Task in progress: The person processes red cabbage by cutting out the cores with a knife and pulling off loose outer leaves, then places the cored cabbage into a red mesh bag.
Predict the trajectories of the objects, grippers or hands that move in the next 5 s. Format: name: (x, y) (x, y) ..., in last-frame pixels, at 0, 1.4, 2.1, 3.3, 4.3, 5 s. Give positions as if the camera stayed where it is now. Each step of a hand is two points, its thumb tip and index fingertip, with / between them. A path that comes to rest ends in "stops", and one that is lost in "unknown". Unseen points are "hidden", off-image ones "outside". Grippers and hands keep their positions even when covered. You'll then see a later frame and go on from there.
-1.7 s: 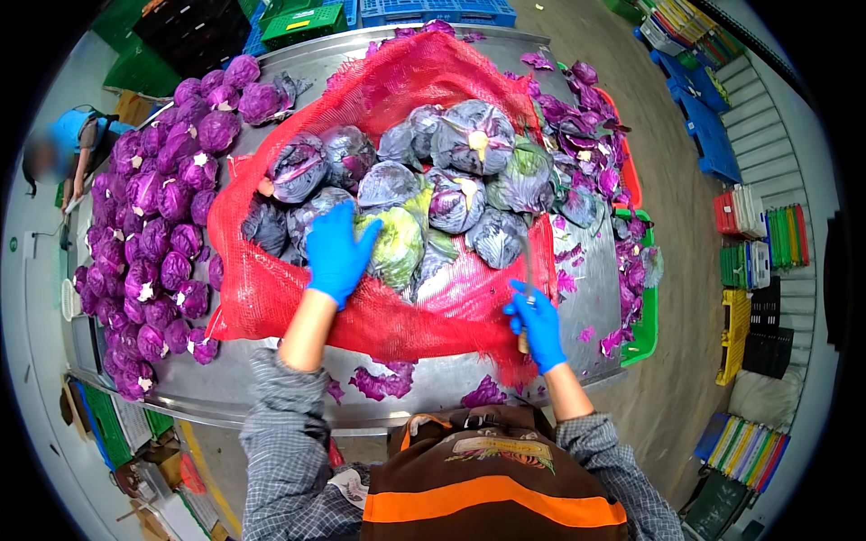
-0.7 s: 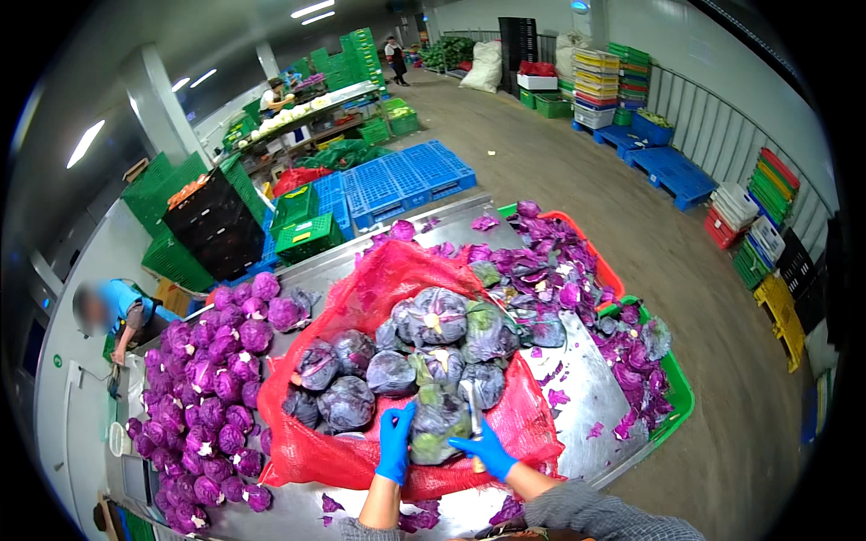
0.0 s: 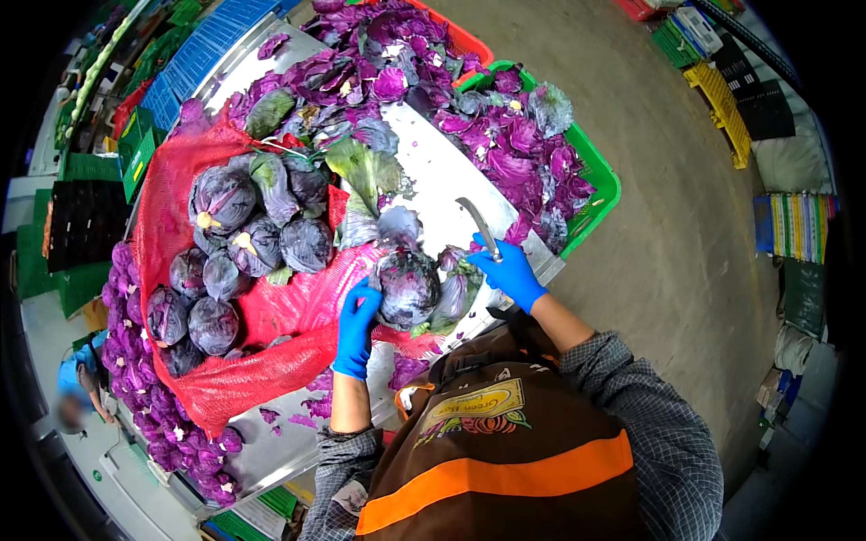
curved knife: (480, 226) hidden (586, 178) (560, 199) (511, 210) (607, 246)
large blemished red cabbage: hidden hidden (243, 361) (261, 363) (262, 345) (366, 256)
left hand: (376, 297)/(372, 285) (503, 225)/(487, 207) (300, 345)/(293, 358) (268, 361)/(243, 351) (242, 353)/(255, 331) (316, 270)/(351, 238)
right hand: (474, 259)/(473, 242) (488, 163)/(498, 128) (591, 199)/(596, 195) (559, 219)/(560, 214) (506, 227)/(504, 216) (592, 259)/(590, 259)

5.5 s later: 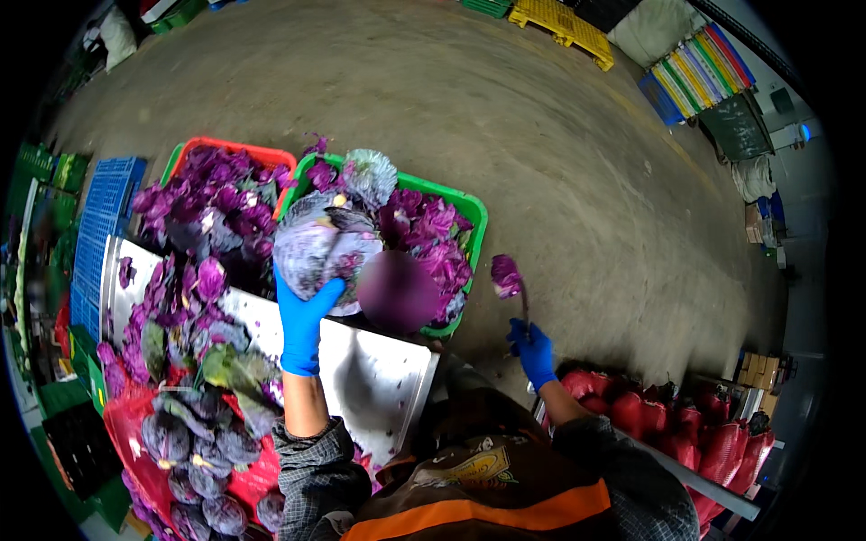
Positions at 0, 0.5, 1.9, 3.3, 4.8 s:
curved knife: (525, 308) (477, 281) (320, 404) (325, 371) (309, 355)
large blemished red cabbage: (327, 248) (298, 251) hidden (293, 275) hidden
small red cabbage: (273, 511) (273, 511) (307, 460) (313, 386) (335, 416)
left hand: (336, 283)/(296, 241) (379, 252)/(357, 236) (324, 462)/(302, 445) (322, 385)/(280, 381) (343, 414)/(315, 406)
right hand: (514, 329)/(512, 322) (480, 294)/(478, 303) (325, 426)/(335, 414) (357, 373)/(355, 370) (319, 374)/(327, 360)

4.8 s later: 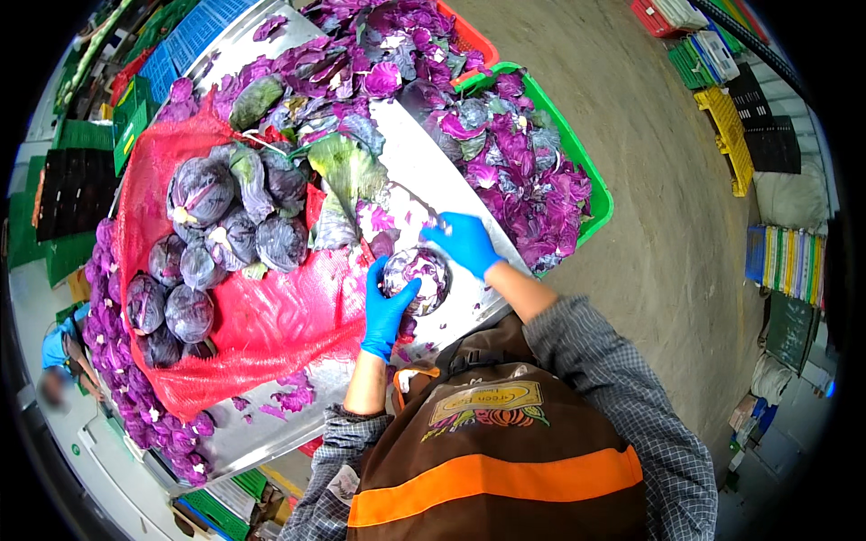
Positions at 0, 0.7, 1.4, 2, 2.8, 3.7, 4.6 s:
curved knife: (425, 211) (417, 264) (416, 258) (419, 253) (459, 236) hidden (424, 272)
left hand: (419, 284)/(387, 261) (409, 283)/(382, 269) (416, 284)/(383, 271) (422, 299)/(394, 260) (426, 302)/(381, 282) (429, 287)/(397, 268) (419, 292)/(393, 263)
right hand: (424, 234)/(434, 227) (434, 278)/(430, 251) (436, 272)/(432, 247) (426, 278)/(430, 260) (454, 248)/(458, 233) (450, 257)/(456, 240) (445, 284)/(443, 261)

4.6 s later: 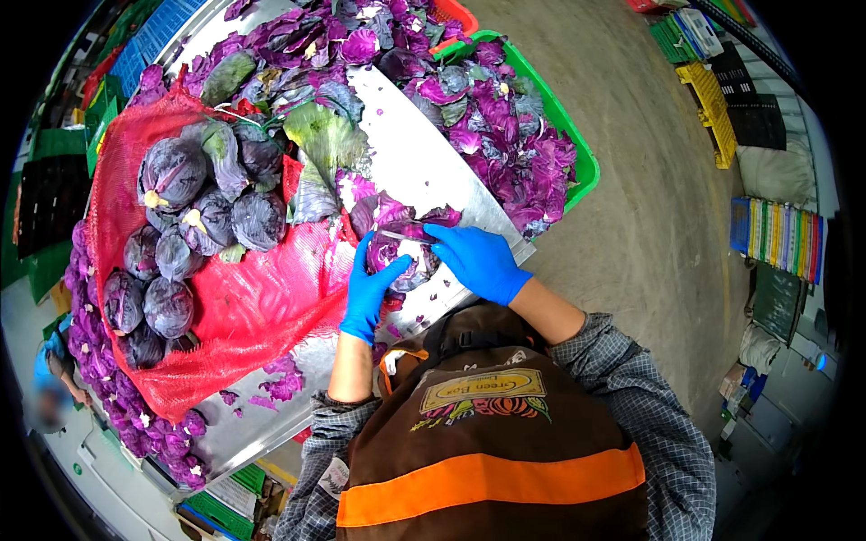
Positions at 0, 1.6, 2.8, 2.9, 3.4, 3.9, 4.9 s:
curved knife: (411, 238) (426, 227) (423, 196) (426, 205) (429, 207) (417, 222) (423, 222)
left hand: (406, 261)/(377, 233) (409, 252)/(365, 235) (403, 261)/(364, 240) (406, 263)/(367, 241) (411, 286)/(385, 235) (437, 262)/(392, 220) (436, 278)/(404, 231)
right hand: (434, 250)/(431, 227) (443, 245)/(442, 220) (415, 225)/(429, 222) (426, 223)/(441, 216) (431, 232)/(434, 225) (434, 242)/(438, 214) (424, 233)/(430, 222)

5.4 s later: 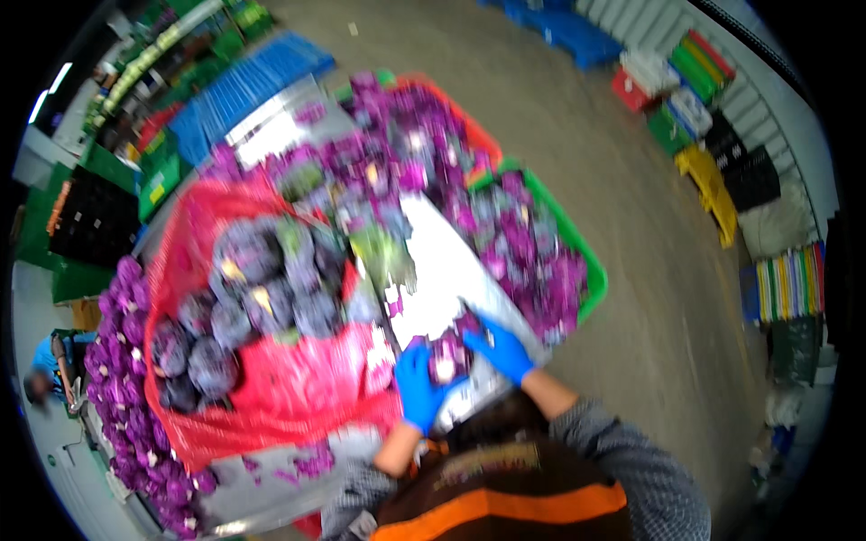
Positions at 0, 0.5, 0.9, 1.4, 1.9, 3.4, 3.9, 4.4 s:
curved knife: (474, 319) (470, 317) (466, 315) (476, 309) (450, 327) (493, 322) (458, 335) (460, 338)
left hand: (462, 379)/(427, 350) (463, 363)/(423, 330) (461, 380)/(422, 345) (467, 372)/(426, 345) (461, 386)/(414, 336) (454, 373)/(415, 336) (457, 377)/(407, 351) (466, 390)/(421, 347)
right hand: (469, 337)/(474, 313) (464, 348)/(466, 323) (461, 341)/(471, 334) (467, 334)/(480, 325) (449, 368)/(458, 342) (479, 331)/(491, 315) (465, 373)/(461, 348) (460, 371)/(470, 353)

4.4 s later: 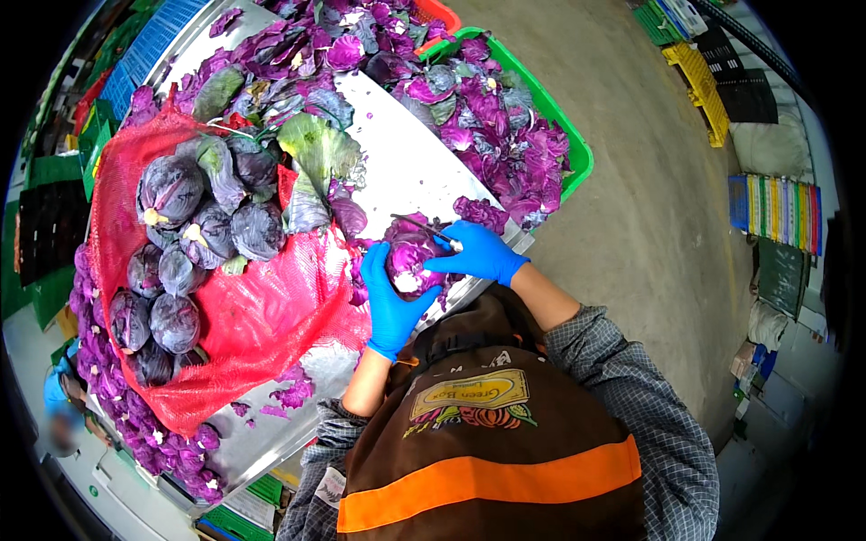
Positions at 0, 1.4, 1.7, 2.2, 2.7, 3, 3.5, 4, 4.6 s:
curved knife: (426, 229) (446, 219) (424, 226) (453, 197) (450, 212) (452, 245) (460, 248) (457, 243) (476, 202)
small red cabbage: (413, 264) (416, 262) (416, 260) (430, 255) (432, 250) stops
left hand: (439, 289)/(381, 244) (437, 295)/(387, 236) (445, 274)/(381, 241) (448, 286)/(403, 228) (451, 277)/(407, 221) (452, 267)/(411, 214) (453, 269)/(422, 216) (453, 268)/(421, 213) (450, 272)/(415, 217)
right hand: (430, 267)/(440, 245) (437, 255)/(445, 219) (436, 258)/(440, 240) (454, 224)/(466, 216) (460, 238)/(456, 225) (472, 260)/(472, 252) (482, 267)/(485, 262) (475, 261)/(477, 255) (469, 232)/(476, 214)

